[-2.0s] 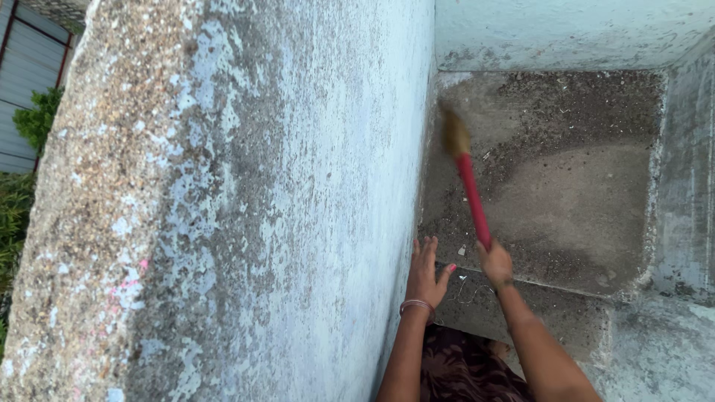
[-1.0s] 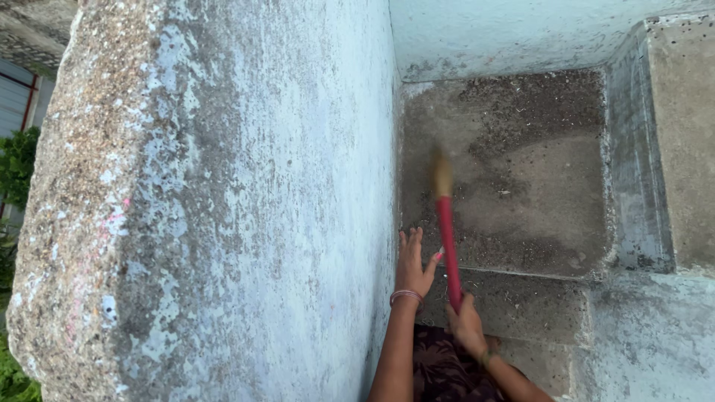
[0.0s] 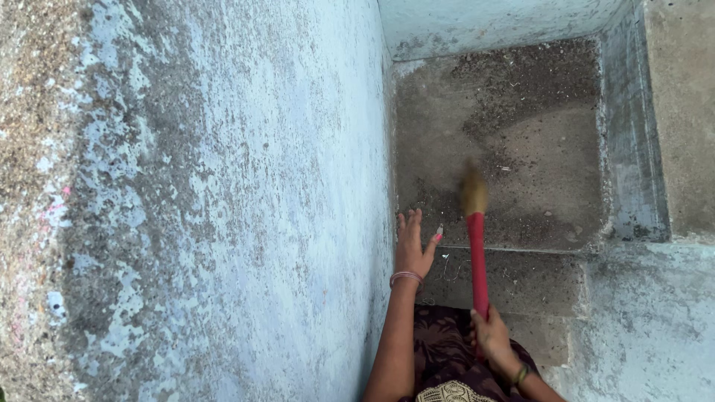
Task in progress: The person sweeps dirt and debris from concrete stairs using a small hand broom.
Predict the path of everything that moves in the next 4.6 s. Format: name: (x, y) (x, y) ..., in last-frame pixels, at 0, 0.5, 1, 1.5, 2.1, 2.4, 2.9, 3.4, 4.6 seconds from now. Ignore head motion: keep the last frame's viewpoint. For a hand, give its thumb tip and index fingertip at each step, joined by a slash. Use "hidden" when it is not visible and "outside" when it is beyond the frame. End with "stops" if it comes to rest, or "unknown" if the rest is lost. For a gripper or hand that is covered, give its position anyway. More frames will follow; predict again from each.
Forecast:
red-handled grass hand broom: (476, 243) (427, 157) (460, 214) (492, 258) (466, 257) (482, 233) (500, 278) (486, 192) (506, 298)
left hand: (439, 236)/(416, 210) (435, 237)/(413, 211) (433, 233)/(412, 205) (423, 220)/(400, 194) (411, 224)/(402, 199) (411, 237)/(406, 207) (415, 267)/(410, 235) (420, 264)/(414, 233) (417, 252)/(418, 220)
right hand: (472, 311)/(481, 302) (438, 214)/(445, 201) (459, 294)/(473, 278) (494, 316)/(497, 305) (531, 306)/(513, 280) (563, 288)/(546, 259) (588, 273)/(558, 262) (544, 218)/(532, 205) (606, 312)/(568, 300)

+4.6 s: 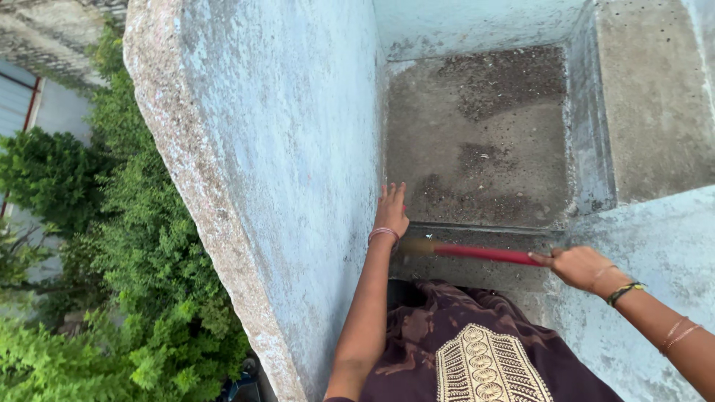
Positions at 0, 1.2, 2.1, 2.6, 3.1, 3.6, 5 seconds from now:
red-handled grass hand broom: (475, 252) (559, 180) (575, 231) (538, 253) (507, 287) (556, 184) (571, 122)
left hand: (400, 210)/(402, 183) (421, 210)/(425, 184) (438, 209)/(444, 183) (442, 210)/(448, 184) (444, 211)/(451, 186) (445, 211)/(450, 185) (514, 208)/(500, 178)
right hand: (554, 258)/(525, 251) (588, 223)/(592, 216) (608, 293)/(611, 271) (598, 331)/(596, 310) (574, 361)/(570, 334) (568, 265)/(582, 254) (572, 161)/(579, 156)

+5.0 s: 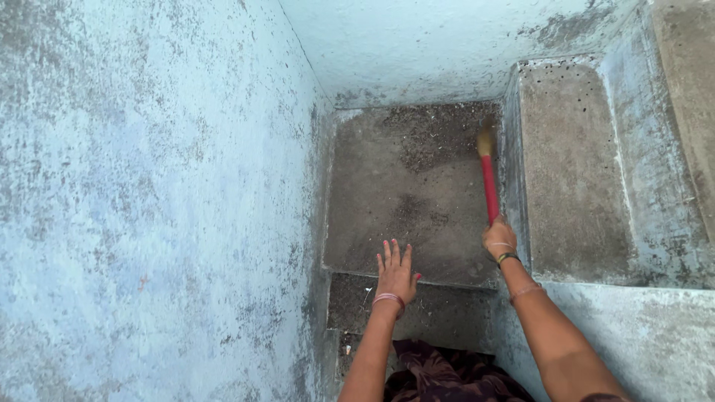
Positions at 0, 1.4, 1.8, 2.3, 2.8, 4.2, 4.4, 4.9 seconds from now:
red-handled grass hand broom: (489, 182) (511, 142) (510, 139) (504, 149) (502, 165) (459, 197) (491, 169) (464, 167)
left hand: (418, 277)/(407, 245) (433, 268)/(424, 239) (431, 268)/(422, 240) (431, 268)/(422, 240) (432, 266)/(422, 238) (429, 274)/(420, 244) (426, 277)/(417, 247) (418, 284)/(406, 255)
right hand: (489, 224)/(499, 217) (500, 205)/(520, 186) (498, 200)/(518, 182) (504, 208)/(517, 187) (503, 235)/(518, 213) (493, 256)/(496, 230) (504, 245)/(515, 222) (494, 213)/(494, 197)

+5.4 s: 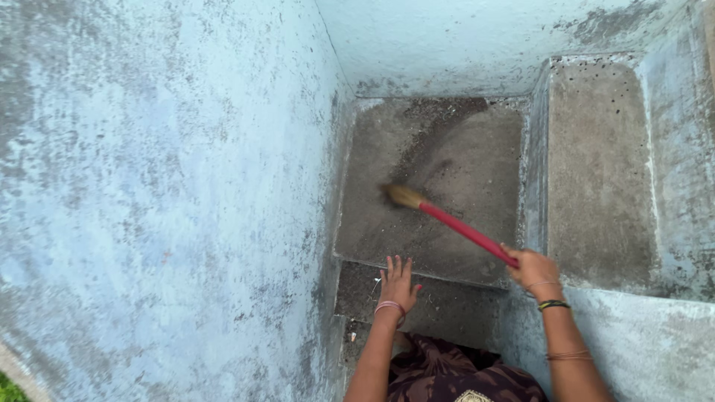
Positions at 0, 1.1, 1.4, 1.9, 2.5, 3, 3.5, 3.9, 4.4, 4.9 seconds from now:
red-handled grass hand broom: (452, 222) (517, 205) (432, 244) (467, 230) (498, 247) (500, 265) (475, 295) (467, 310) (467, 325) (458, 347)
left hand: (419, 287)/(407, 258) (407, 288)/(395, 259) (408, 290)/(395, 260) (406, 298)/(394, 269) (387, 300)/(379, 269) (358, 291)/(355, 260) unknown
right hand: (507, 269)/(501, 246) (525, 258)/(533, 256) (481, 303)/(481, 280) (498, 281)/(501, 266) (499, 311)/(510, 297) (489, 321)/(504, 316) (450, 345)/(464, 341) (439, 370)/(458, 364) (436, 385)/(451, 382) outside

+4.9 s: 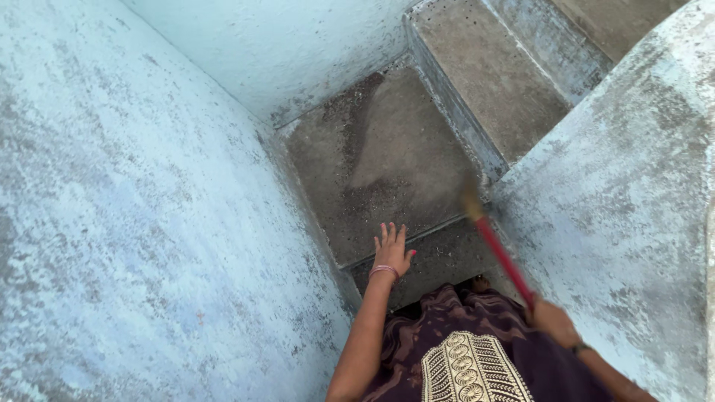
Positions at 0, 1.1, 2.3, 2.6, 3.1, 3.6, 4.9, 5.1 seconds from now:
red-handled grass hand broom: (494, 243) (512, 208) (482, 174) (451, 229) (456, 219) (475, 212) (470, 242) (491, 257)
left hand: (413, 253)/(401, 225) (412, 250)/(400, 223) (409, 246)/(392, 221) (407, 248)/(389, 224) (404, 251)/(386, 227) (404, 252)/(385, 228) (401, 260)/(391, 233) (403, 261)/(393, 233)
right hand: (522, 305)/(528, 291) (558, 270)/(556, 246) (502, 222)/(506, 206) (523, 264)/(509, 243) (518, 260)/(508, 238) (517, 266)/(517, 254) (510, 315)/(516, 294) (510, 308)/(520, 294)

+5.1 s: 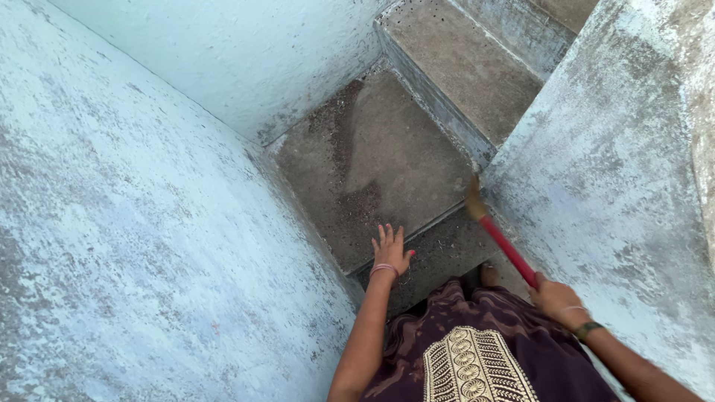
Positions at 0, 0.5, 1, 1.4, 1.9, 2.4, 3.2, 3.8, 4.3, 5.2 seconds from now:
red-handled grass hand broom: (499, 238) (479, 221) (462, 150) (433, 135) (426, 101) (425, 112) (399, 167) (381, 173) (361, 191) (399, 229)
left hand: (412, 253)/(399, 226) (415, 248)/(401, 221) (428, 245)/(410, 221) (422, 247)/(401, 226) (425, 258)/(402, 241) (420, 261)/(397, 246) (419, 267)/(394, 254) (416, 271)/(391, 259) (414, 282)/(387, 273) (409, 283)/(382, 274)
right hand: (525, 287)/(533, 271) (529, 276)/(533, 256) (499, 200)/(502, 181) (474, 165)/(474, 147) (458, 121)/(456, 113) (483, 137)/(480, 121) (456, 165)/(439, 155) (455, 165)/(437, 154) (402, 164)/(387, 168) (439, 198)/(426, 194)

